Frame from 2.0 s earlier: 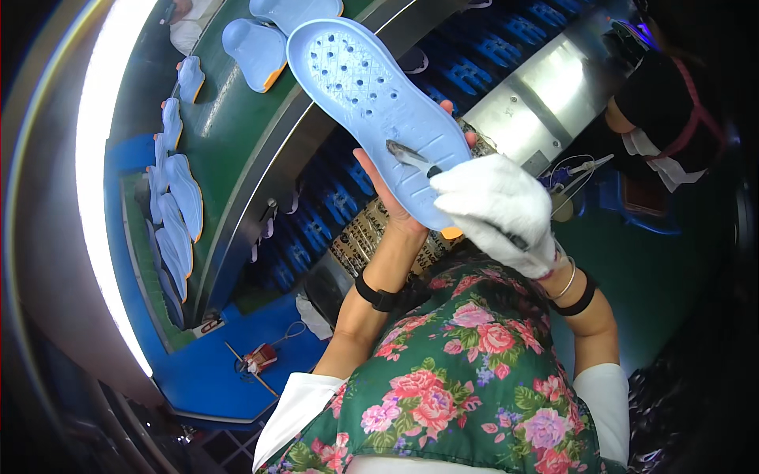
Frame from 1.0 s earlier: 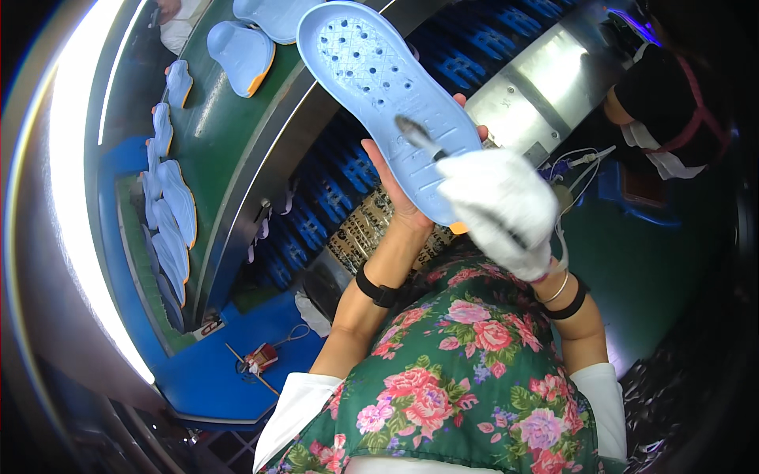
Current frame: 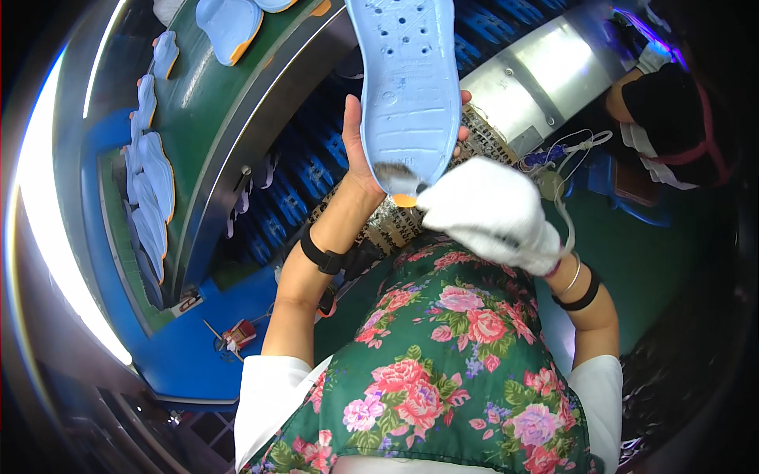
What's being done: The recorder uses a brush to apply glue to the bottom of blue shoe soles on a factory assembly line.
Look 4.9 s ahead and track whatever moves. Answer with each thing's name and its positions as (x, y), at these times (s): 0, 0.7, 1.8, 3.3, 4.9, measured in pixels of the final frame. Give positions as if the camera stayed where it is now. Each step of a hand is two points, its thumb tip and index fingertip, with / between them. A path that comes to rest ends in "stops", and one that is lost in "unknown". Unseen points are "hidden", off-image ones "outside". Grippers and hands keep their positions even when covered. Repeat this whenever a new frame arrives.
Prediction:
glue brush with black handle: (423, 190) (435, 186) (527, 32) (600, 167) (520, 151)
blue shoe sole with orange tip: (408, 83) (448, 86) (466, 105) hidden hidden
left hand: (328, 94)/(438, 73) (363, 69)/(449, 65) (408, 98)/(483, 111) unknown
right hand: (445, 222)/(433, 218) (455, 230)/(444, 226) (534, 66)/(524, 51) (594, 169)/(600, 160) (532, 155)/(532, 143)

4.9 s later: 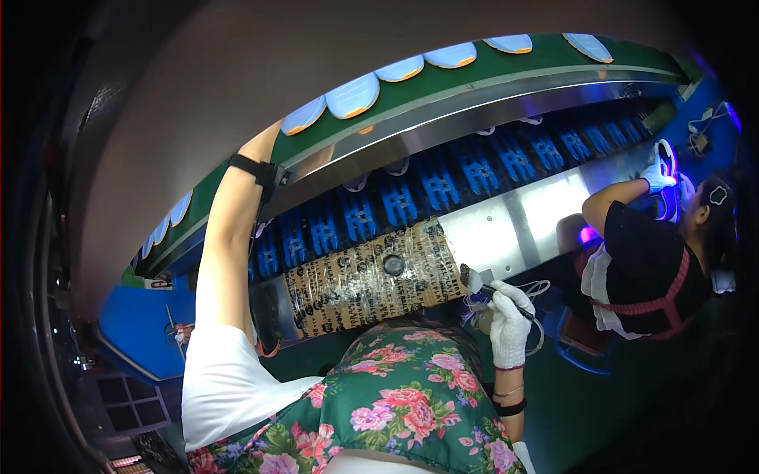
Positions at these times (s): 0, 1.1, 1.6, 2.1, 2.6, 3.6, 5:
glue brush with black handle: (489, 292) (492, 290) (494, 291) (515, 294) (532, 279) (549, 274) (560, 257)
left hand: (314, 80)/(314, 76) (366, 48)/(367, 50) (384, 25)/(385, 23) (445, 28)/(443, 31) (474, 9)/(470, 13) (524, 17)/(514, 17) (594, 37)/(575, 17)
right hand: (497, 297)/(501, 288) (499, 295)/(504, 286) (503, 296)/(508, 288) (517, 296)/(522, 290) (539, 288)/(542, 279) (552, 282)/(552, 274) (562, 265)/(564, 255)

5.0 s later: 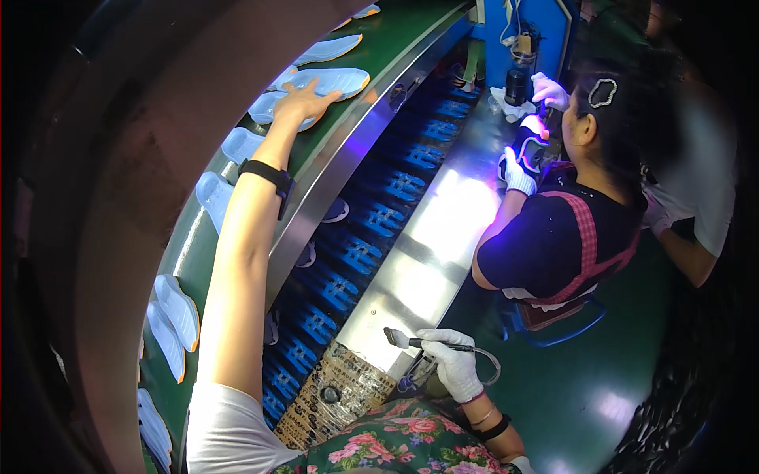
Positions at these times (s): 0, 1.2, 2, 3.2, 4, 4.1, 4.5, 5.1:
glue brush with black handle: (419, 342) (418, 312) (416, 312) (422, 319) (400, 338) (394, 343) (359, 357) (285, 408)
blue shoe sole with orange tip: hidden hidden hidden (342, 46) (290, 158) (282, 223) (316, 404) (316, 398)
left hand: (335, 91)/(313, 82) (307, 66)/(293, 76) (257, 42)/(257, 43) (329, 56)/(329, 54) (208, 170)/(204, 163) (194, 219)/(185, 204) (262, 353)/(271, 350) (273, 393)/(311, 377)
right hand: (426, 346)/(422, 338) (426, 317)/(424, 307) (425, 315)/(423, 307) (434, 321)/(433, 312) (408, 337)/(401, 332) (402, 342)/(395, 336) (369, 356)/(363, 348) (298, 418)/(291, 406)

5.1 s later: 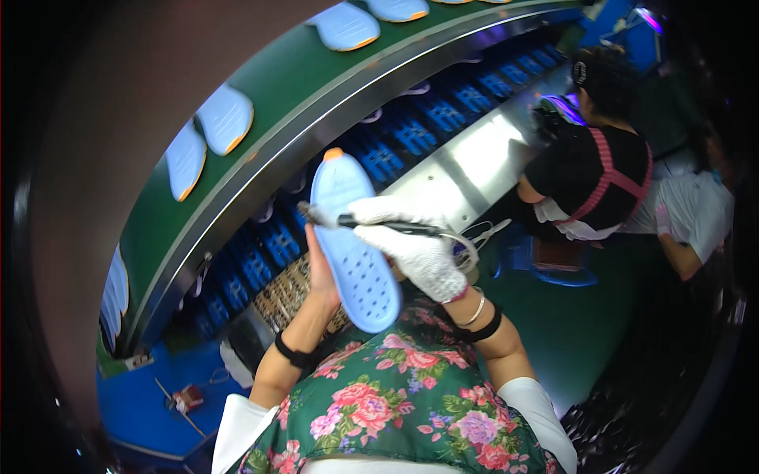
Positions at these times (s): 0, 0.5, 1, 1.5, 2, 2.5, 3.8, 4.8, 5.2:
glue brush with black handle: (350, 220) (349, 204) (345, 220) (332, 243) (322, 286) (324, 271) (329, 305) (371, 270) (365, 270)
blue shoe sole with orange tip: (353, 243) (362, 235) (363, 248) (351, 250) (329, 243) (305, 238) (334, 229) (354, 255) (349, 246)
left hand: (300, 228)/(358, 214) (302, 229)/(367, 201) (307, 250)/(366, 219) (294, 251)/(350, 220) (276, 250)/(341, 223) (252, 247)/(337, 223) (273, 199)/(352, 203) (342, 255)/(364, 250) (306, 266)/(356, 249)
right hand: (364, 236)/(359, 218) (366, 226)/(362, 214) (363, 263)/(350, 250) (356, 288)/(340, 279) (353, 308)/(337, 301) (345, 309)/(329, 303) (361, 337)/(344, 334) (377, 282)/(369, 274) (378, 291)/(374, 283)

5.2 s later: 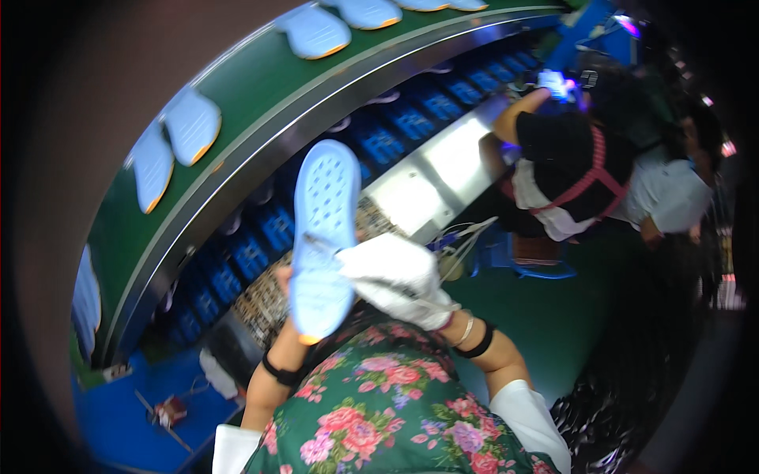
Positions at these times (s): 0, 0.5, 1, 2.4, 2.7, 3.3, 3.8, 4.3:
glue brush with black handle: (340, 256) (340, 183) (331, 201) (316, 257) (323, 258) (333, 262) (335, 272) (323, 304)
blue shoe sole with orange tip: (324, 239) (336, 242) (332, 237) (297, 186) (297, 190) (307, 198) (338, 199) (340, 195)
left hand: (280, 263)/(331, 242) (292, 259)/(361, 239) (306, 253)/(353, 236) (250, 217)/(326, 176) (249, 214)/(324, 176) (257, 200)/(335, 182) (284, 185)/(343, 182) (281, 184)/(341, 172)
right hand: (355, 279)/(350, 269) (357, 229)/(339, 215) (344, 247)/(333, 240) (337, 292)/(324, 282) (342, 292)/(332, 285) (352, 287)/(346, 283) (365, 304)/(347, 299) (351, 318)/(341, 313)

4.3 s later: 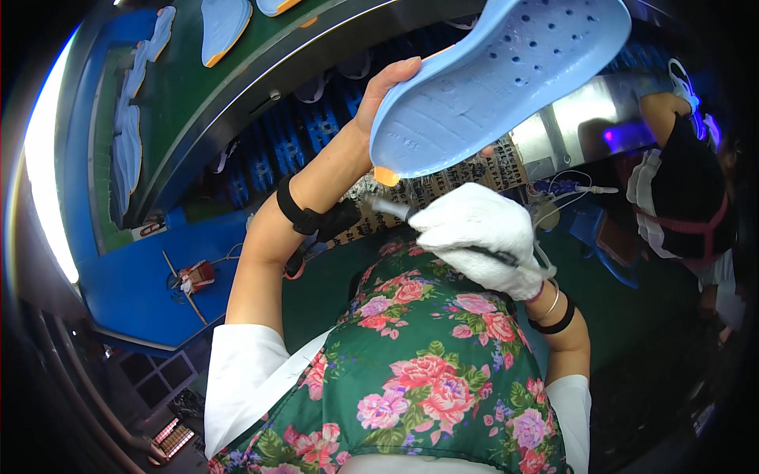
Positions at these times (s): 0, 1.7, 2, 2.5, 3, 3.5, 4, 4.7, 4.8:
glue brush with black handle: (414, 216) (538, 112) (597, 98) (642, 212) (627, 194) (606, 166) (599, 165) (610, 157) (608, 154)
blue shoe sole with orange tip: (496, 85) (529, 69) (569, 90) hidden hidden hidden hidden hidden hidden
left hand: (403, 49)/(480, 64) (437, 58)/(503, 85) (481, 69)/(539, 104) outside/(644, 32) unknown
right hand: (442, 244)/(434, 236) (545, 140)/(547, 122) (595, 127)/(601, 113) (642, 228)/(651, 224) (625, 196)/(628, 188) (609, 173)/(610, 164) (603, 171)/(605, 162) (612, 164)/(614, 156) (611, 162)/(613, 154)

